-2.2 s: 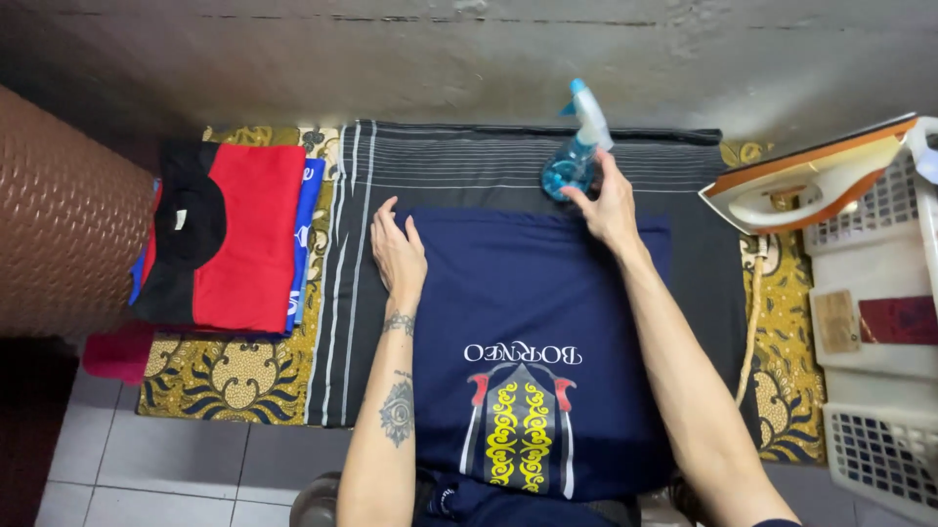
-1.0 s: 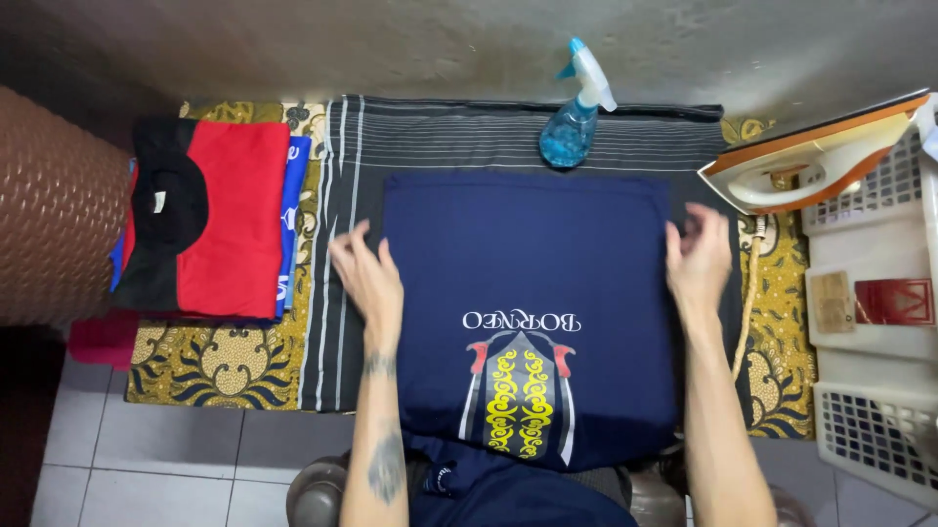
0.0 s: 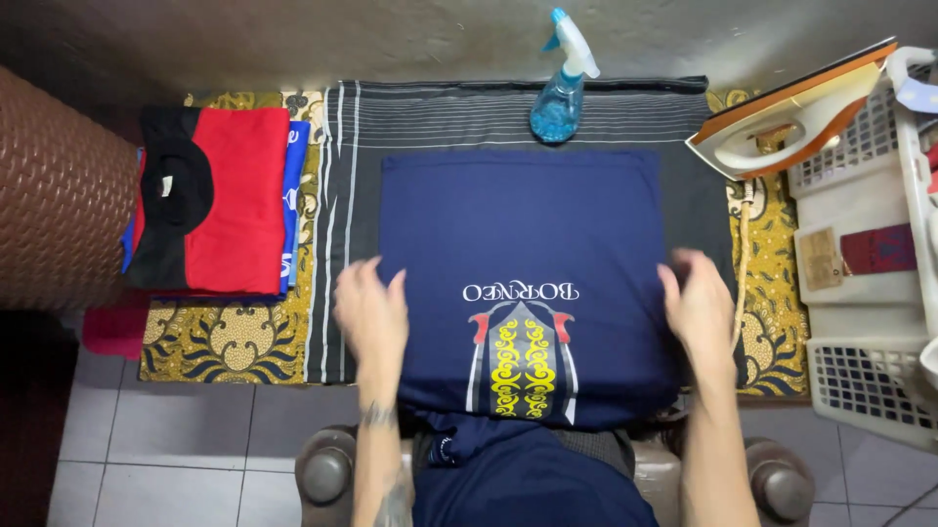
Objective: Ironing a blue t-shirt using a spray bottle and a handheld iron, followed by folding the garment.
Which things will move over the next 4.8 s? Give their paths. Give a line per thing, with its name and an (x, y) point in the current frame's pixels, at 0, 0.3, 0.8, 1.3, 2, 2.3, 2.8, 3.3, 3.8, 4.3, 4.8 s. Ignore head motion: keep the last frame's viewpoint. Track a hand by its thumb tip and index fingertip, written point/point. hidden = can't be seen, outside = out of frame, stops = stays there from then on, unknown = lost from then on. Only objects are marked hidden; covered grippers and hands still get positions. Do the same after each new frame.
blue spray bottle: (561, 92) (561, 92) (561, 92) (603, 163) (607, 343) (660, 351) (565, 338) (575, 94) (566, 87) stops
orange and white iron: (788, 122) (788, 122) (788, 122) (788, 122) (788, 122) (788, 122) (788, 122) (788, 122) (788, 122) (792, 120) (765, 136)
left hand: (399, 273)/(376, 260) (442, 186)/(412, 163) (444, 186)/(413, 160) (435, 188)/(416, 169) (572, 354)/(576, 341) (569, 352)/(576, 339) (558, 363)/(560, 326) (571, 351)/(577, 339) stops
right hand: (664, 263)/(680, 255) (622, 170)/(638, 149) (573, 114)/(620, 74) (602, 103)/(635, 60) (588, 289)/(587, 288) (641, 288)/(641, 289) (528, 306)/(527, 296) (576, 56)/(582, 35) (585, 83)/(619, 52) (782, 129)/(838, 135) (779, 145)/(816, 160)

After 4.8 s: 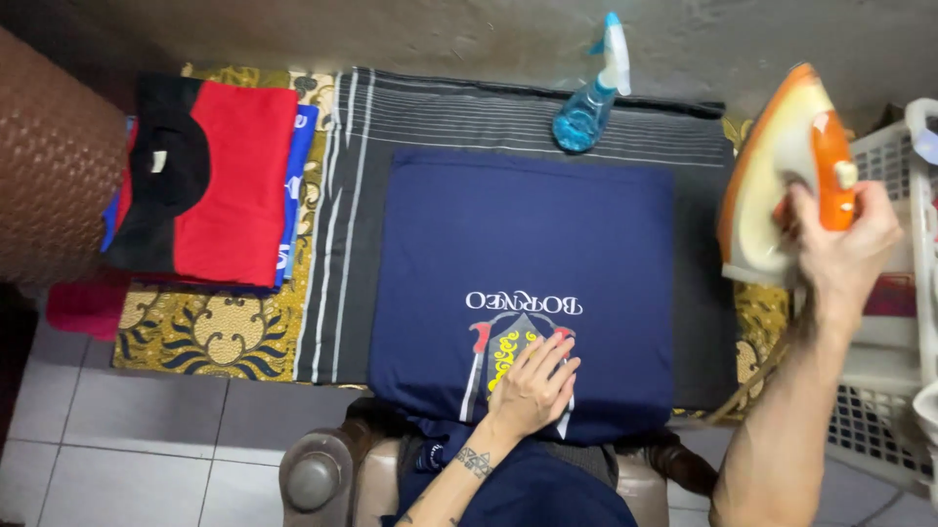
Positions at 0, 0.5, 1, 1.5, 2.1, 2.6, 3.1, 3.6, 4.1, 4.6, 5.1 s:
orange and white iron: (786, 179) (642, 377) (656, 245) (642, 370) (657, 244) (642, 362) (660, 244) (616, 346) (593, 285) (568, 311) (549, 306)
left hand: (571, 374)/(577, 360) (518, 335)/(523, 322) (469, 316)/(452, 290) stops
right hand: (797, 189)/(832, 208) (646, 367)/(663, 380) (667, 215)/(695, 227) (648, 358)/(673, 367) (659, 214)/(687, 229) (649, 348)/(672, 355) (654, 217)/(684, 231) (617, 329)/(637, 328) (593, 261)/(615, 265) (562, 291)/(587, 292) (541, 289)/(565, 282)

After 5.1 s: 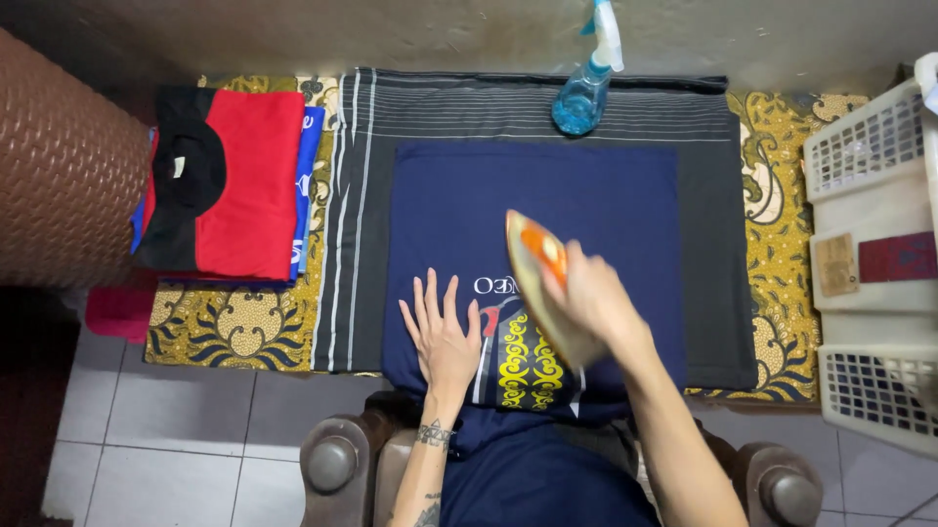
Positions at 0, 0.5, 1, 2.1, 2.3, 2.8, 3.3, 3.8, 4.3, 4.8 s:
orange and white iron: (551, 288) (527, 278) (494, 301) (459, 328) (455, 232) (467, 299) (523, 203) (533, 297) (613, 211) (651, 226)
left hand: (474, 304)/(455, 279) (474, 304)/(454, 277) (384, 329)/(369, 315) (361, 361)/(350, 328) (368, 357)/(363, 324) (368, 360)/(364, 323) (411, 236)/(405, 225) (427, 191)/(413, 168) stops
right hand: (543, 272)/(567, 264) (519, 265)/(543, 258) (486, 305)/(504, 277) (454, 340)/(466, 316) (453, 222)/(470, 207) (466, 303)/(476, 280) (514, 181)/(540, 177) (537, 300)/(548, 282) (604, 184)/(627, 183) (647, 196)/(673, 202)

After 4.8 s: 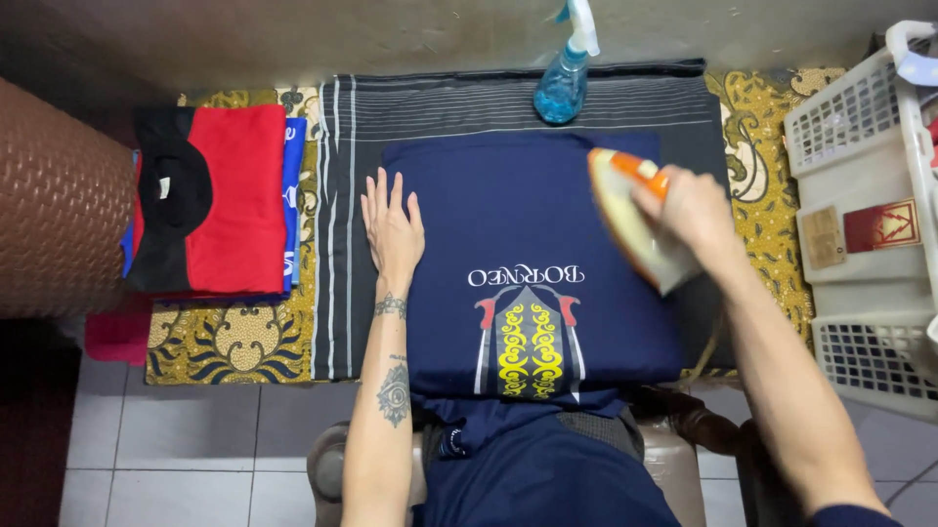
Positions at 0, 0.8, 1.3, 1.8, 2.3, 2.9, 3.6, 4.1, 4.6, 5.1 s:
orange and white iron: (639, 215) (643, 267) (623, 280) (586, 271) (521, 351) (448, 342) (447, 309) (592, 214) (608, 358) (743, 208)
left hand: (414, 195)/(399, 175) (410, 197)/(399, 177) (411, 197)/(399, 178) (397, 223)/(397, 212) (382, 315)/(385, 299) (331, 351)/(357, 316) (338, 355)/(369, 315) (367, 334)/(391, 310) (410, 311)/(407, 304) (547, 306)/(519, 270)
right hand: (632, 187)/(659, 190) (640, 246)/(670, 254) (623, 280)/(646, 266) (575, 258)/(599, 253) (522, 374)/(525, 346) (452, 353)/(459, 327) (458, 317)/(477, 289) (587, 182)/(625, 186) (608, 359)/(622, 339) (760, 213)/(772, 200)

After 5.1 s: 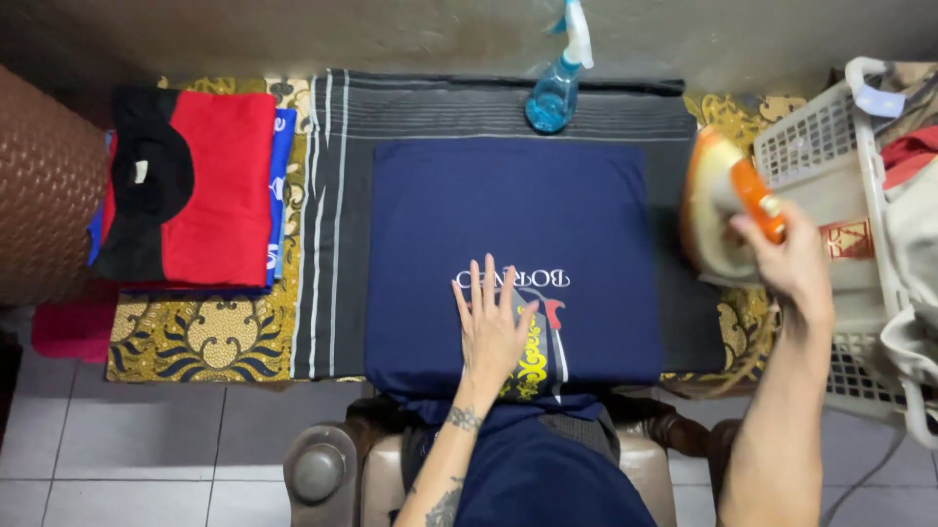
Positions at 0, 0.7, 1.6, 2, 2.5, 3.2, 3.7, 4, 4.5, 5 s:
navy blue Borneo t-shirt: (511, 275) (511, 275) (471, 350) (519, 377) (590, 401) (516, 310) stops
orange and white iron: (730, 208) (776, 146) stops
left hand: (537, 303)/(511, 267) (532, 302)/(515, 269) (507, 370)/(515, 349) (460, 314)/(431, 305) (385, 344)/(331, 350) (381, 306)/(358, 323) (310, 322)/(303, 334) (331, 326)/(305, 322) (537, 221)/(531, 209) (611, 156)/(598, 135)
right hand: (737, 221)/(748, 210) (772, 159)/(802, 149) (603, 352)/(584, 343) (644, 406)/(622, 392) unknown

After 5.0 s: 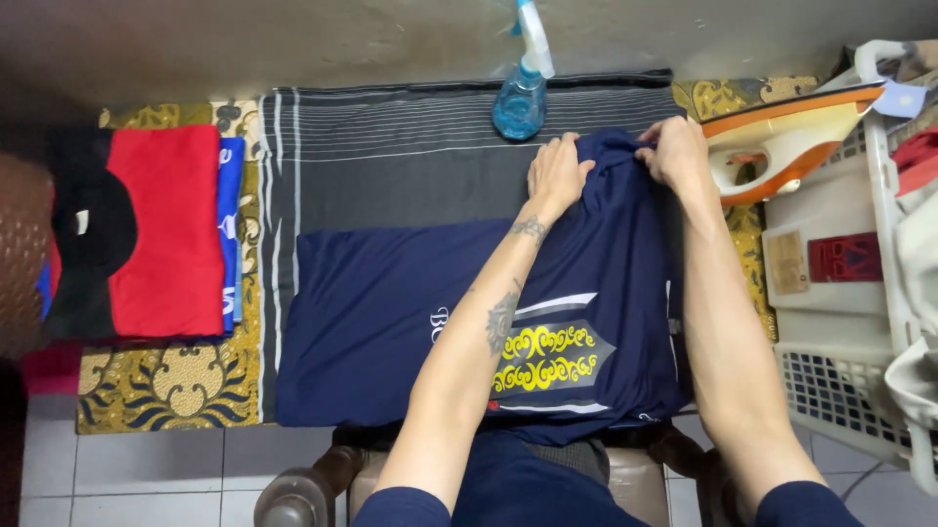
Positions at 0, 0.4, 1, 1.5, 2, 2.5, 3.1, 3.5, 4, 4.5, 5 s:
left hand: (590, 162)/(575, 139) (580, 133)/(564, 129) (555, 141)/(546, 133) (539, 142)/(538, 140) (391, 212)/(385, 211) (293, 234)/(280, 229) (267, 259)/(246, 248) (290, 316)/(276, 323) (286, 369)/(272, 379) (277, 393)/(264, 416) (284, 412)/(266, 406)
right hand: (641, 152)/(643, 138) (620, 116)/(632, 105) (628, 103)/(635, 103) (604, 98)/(616, 77) (664, 207)/(671, 202) (694, 206)/(698, 210) (683, 259)/(716, 253) (714, 290)/(729, 293) (690, 354)/(713, 351) (702, 391)/(719, 398) (756, 411)/(752, 412)

